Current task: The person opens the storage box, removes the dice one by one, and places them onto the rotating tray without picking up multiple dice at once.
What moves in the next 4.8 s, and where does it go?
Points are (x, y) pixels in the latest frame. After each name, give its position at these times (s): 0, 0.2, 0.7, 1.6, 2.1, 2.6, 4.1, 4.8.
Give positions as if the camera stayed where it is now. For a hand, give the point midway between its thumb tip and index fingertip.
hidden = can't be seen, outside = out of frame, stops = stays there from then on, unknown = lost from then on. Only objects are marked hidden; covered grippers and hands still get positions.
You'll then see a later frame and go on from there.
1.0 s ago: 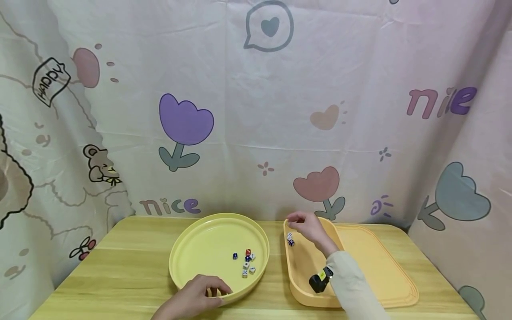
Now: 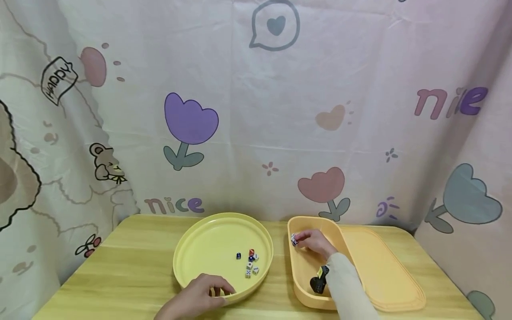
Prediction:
dark blue die: (294, 243) (295, 244) (295, 244) (295, 242) (298, 242) (300, 233) (274, 246) (259, 247)
right hand: (292, 247) (291, 250) (290, 250) (291, 248) (293, 247) (296, 239) (267, 251) (252, 252)

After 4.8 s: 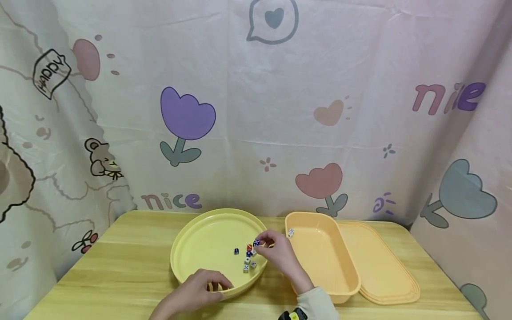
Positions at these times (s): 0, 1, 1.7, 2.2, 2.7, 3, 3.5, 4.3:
dark blue die: (257, 243) (257, 260) stops
right hand: (250, 248) (253, 243) (259, 232) (279, 220) (287, 225) (287, 228) (287, 234) (286, 243)

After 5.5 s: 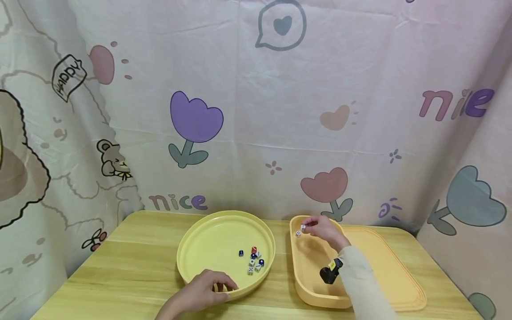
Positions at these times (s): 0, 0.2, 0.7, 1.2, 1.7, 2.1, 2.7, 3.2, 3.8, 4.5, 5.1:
white die: (303, 227) (303, 227) (297, 225) (283, 239) (272, 244) (258, 247) (257, 243) (259, 247) (261, 252) stops
right hand: (298, 232) (297, 231) (292, 229) (278, 244) (266, 250) (253, 252) (250, 249) (251, 248) (253, 243) (275, 211) (289, 221)

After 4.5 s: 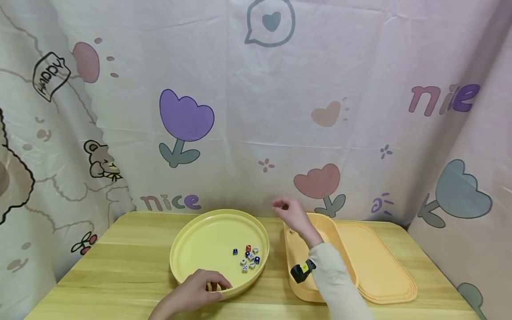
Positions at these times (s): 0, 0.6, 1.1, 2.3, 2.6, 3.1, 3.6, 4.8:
white die: (292, 231) (292, 231) (292, 231) (293, 232) (293, 233) (296, 222) (292, 221) (268, 240)
right hand: (268, 209) (282, 218) (289, 224) (289, 236) (288, 236) (290, 228) (288, 226) (262, 246)

